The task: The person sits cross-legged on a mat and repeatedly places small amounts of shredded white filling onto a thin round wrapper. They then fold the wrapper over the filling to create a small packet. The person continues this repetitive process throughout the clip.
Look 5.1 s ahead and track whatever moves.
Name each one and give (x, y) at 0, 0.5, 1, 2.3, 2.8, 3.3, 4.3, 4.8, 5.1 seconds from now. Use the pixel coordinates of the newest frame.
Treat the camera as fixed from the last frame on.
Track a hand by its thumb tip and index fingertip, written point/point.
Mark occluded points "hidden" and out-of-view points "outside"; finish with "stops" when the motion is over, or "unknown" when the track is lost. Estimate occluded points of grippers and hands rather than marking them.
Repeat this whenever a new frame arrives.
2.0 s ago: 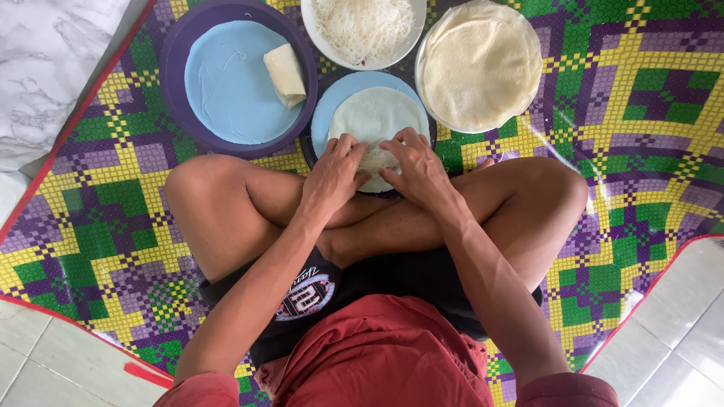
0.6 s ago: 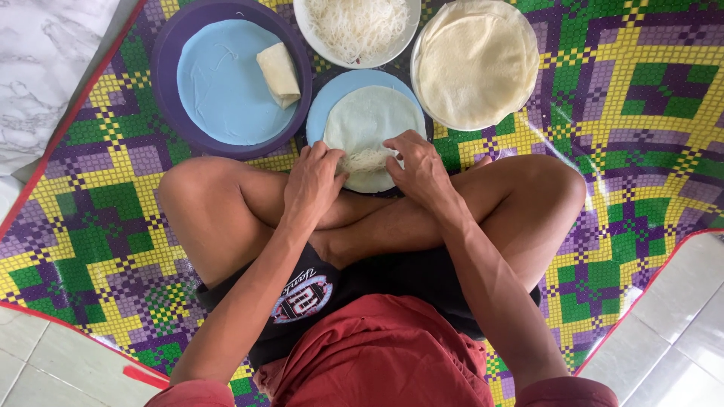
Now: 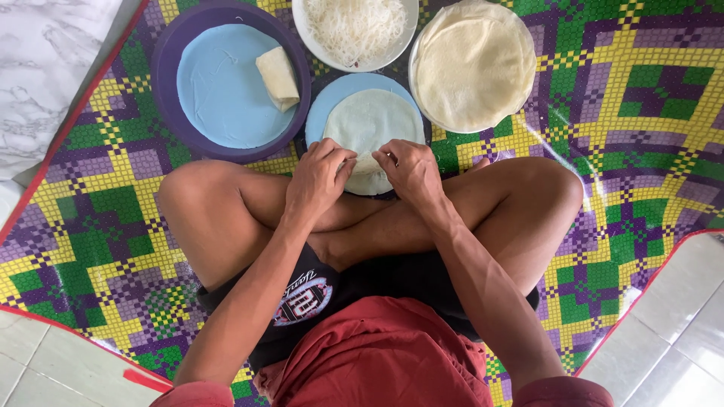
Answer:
pinch of shredded white filling: hidden hidden hidden (363, 8) (386, 6) (396, 115) hidden hidden hidden
left hand: (354, 162)/(351, 160) (363, 170)/(348, 165) (338, 90)/(339, 76) (358, 34)/(343, 1) (357, 34)/(361, 26) (365, 128)/(371, 121) (346, 166)/(349, 150) (355, 175)/(354, 152) (360, 178)/(361, 165)
right hand: (377, 153)/(383, 156) (375, 152)/(374, 139) (364, 91)/(364, 81) outside outside (412, 97)/(406, 100) (362, 165)/(358, 163) (382, 177)/(374, 151) (389, 174)/(382, 161)

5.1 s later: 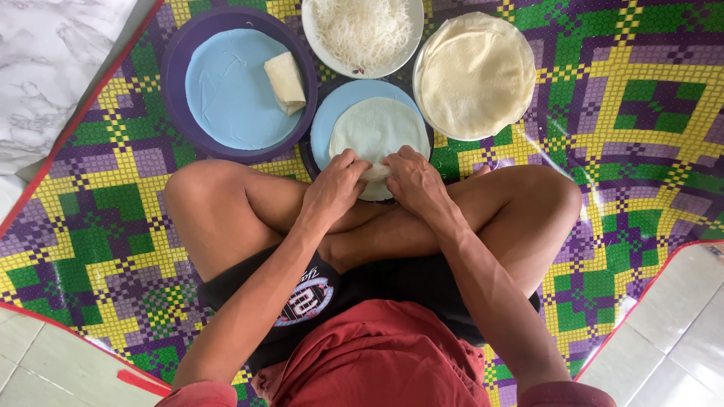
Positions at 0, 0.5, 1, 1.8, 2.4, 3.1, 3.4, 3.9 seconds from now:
left hand: (365, 182)/(365, 169) (354, 150)/(363, 139) (356, 144)/(356, 136) (360, 177)/(363, 172) (363, 164)/(361, 164) (377, 162)/(377, 172) (361, 174)/(362, 154) (345, 179)/(350, 158)
right hand: (393, 178)/(386, 166) (373, 188)/(371, 169) (377, 181)/(376, 173) (393, 179)/(384, 164) (383, 171)/(384, 170) (393, 158)/(390, 158) (389, 174)/(385, 154) (394, 178)/(384, 154)

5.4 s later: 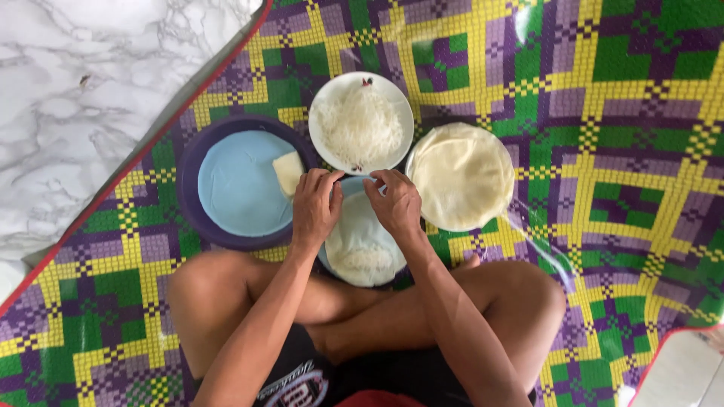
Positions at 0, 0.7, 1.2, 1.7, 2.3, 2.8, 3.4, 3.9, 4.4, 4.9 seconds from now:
pinch of shredded white filling: hidden hidden (373, 135) (395, 130) (400, 133) (388, 151) (372, 257) hidden hidden hidden
left hand: (337, 183)/(342, 174) (331, 148)/(340, 141) (348, 156)/(345, 137) (354, 151)/(355, 144) (366, 157)/(353, 124) (369, 178)/(363, 145) (340, 261)/(350, 249) (350, 268)/(355, 258) (361, 277)/(361, 256) (362, 272)/(361, 261)
right hand: (367, 181)/(373, 177) (373, 139)/(373, 139) (379, 129)/(375, 136) (407, 123)/(404, 128) (414, 124)/(410, 127) (401, 143)/(397, 147) (380, 247)/(377, 251) (380, 262)/(380, 259) (385, 266)/(372, 254) (381, 275)/(373, 252)

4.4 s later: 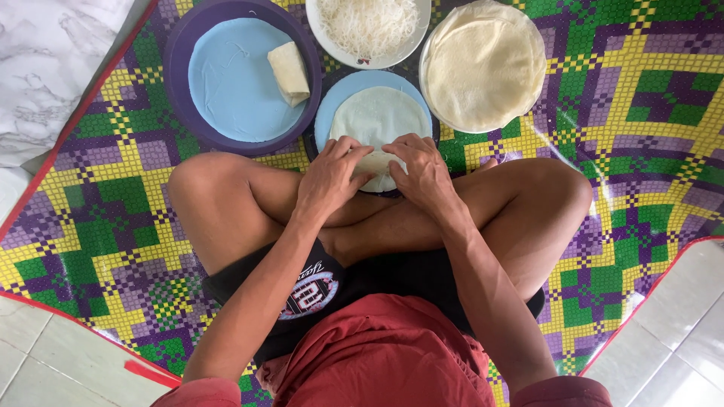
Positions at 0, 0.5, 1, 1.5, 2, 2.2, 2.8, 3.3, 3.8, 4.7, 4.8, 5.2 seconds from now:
left hand: (369, 174)/(369, 151) (370, 172)/(370, 160) (368, 177)/(369, 154) (369, 176)/(370, 159) (362, 166)/(364, 158) (349, 164)/(351, 161) (350, 161)/(371, 132) (363, 158)/(356, 159) (357, 140)/(348, 154) (358, 112)/(355, 125) (354, 111)/(357, 112) (357, 114)/(357, 96)
right hand: (395, 162)/(381, 149) (391, 175)/(382, 152) (396, 175)/(390, 150) (391, 172)/(388, 152) (410, 155)/(405, 150) (410, 156)/(409, 153) (401, 150)/(396, 148) (394, 148)/(393, 157) (381, 139)/(379, 149) (383, 130)/(391, 143) (387, 138)/(386, 122) (378, 129)/(383, 128)

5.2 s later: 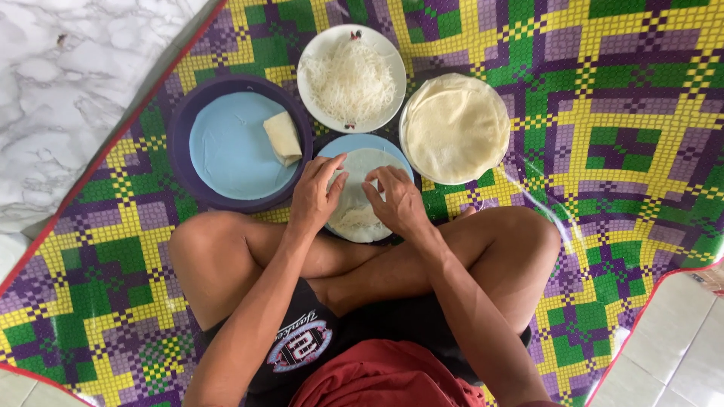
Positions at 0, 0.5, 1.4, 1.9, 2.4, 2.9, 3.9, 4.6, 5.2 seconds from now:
left hand: (345, 172)/(344, 156) (363, 205)/(364, 192) (351, 193)/(352, 183) (335, 181)/(346, 181) (335, 179)/(345, 171) (338, 126)/(340, 114) (324, 104)/(329, 90) (330, 136)/(332, 118) (331, 207)/(335, 184)
right hand: (364, 183)/(369, 183) (402, 157)/(371, 171) (373, 178)/(369, 188) (362, 185)/(370, 195) (377, 171)/(377, 198) (372, 125)/(373, 118) (374, 73)/(376, 73) (379, 105)/(377, 105) (362, 208)/(364, 203)

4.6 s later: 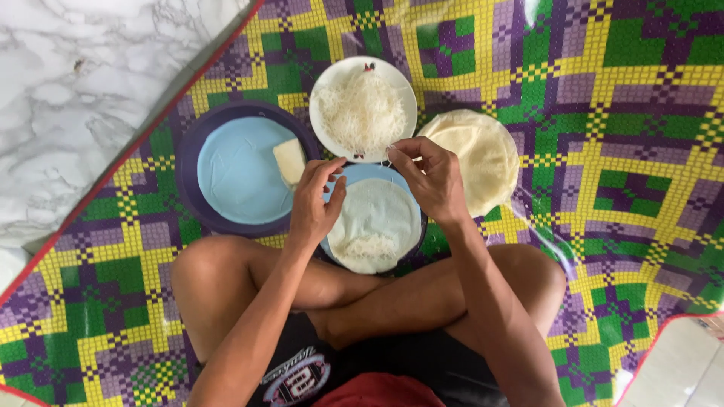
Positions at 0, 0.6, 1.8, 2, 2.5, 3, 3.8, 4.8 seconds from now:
left hand: (342, 177)/(345, 160) (338, 246)/(343, 223) (351, 257)/(356, 242) (354, 258)/(359, 241) (346, 253)/(353, 237) (354, 261)/(353, 250) (352, 252)/(349, 254) (346, 142)/(355, 130)
right hand: (393, 153)/(392, 152) (371, 253)/(372, 248) (367, 256)/(368, 254) (366, 261)/(366, 256) (369, 260)/(366, 248) (381, 260)/(375, 243) (379, 256)/(376, 241) (372, 136)/(380, 125)

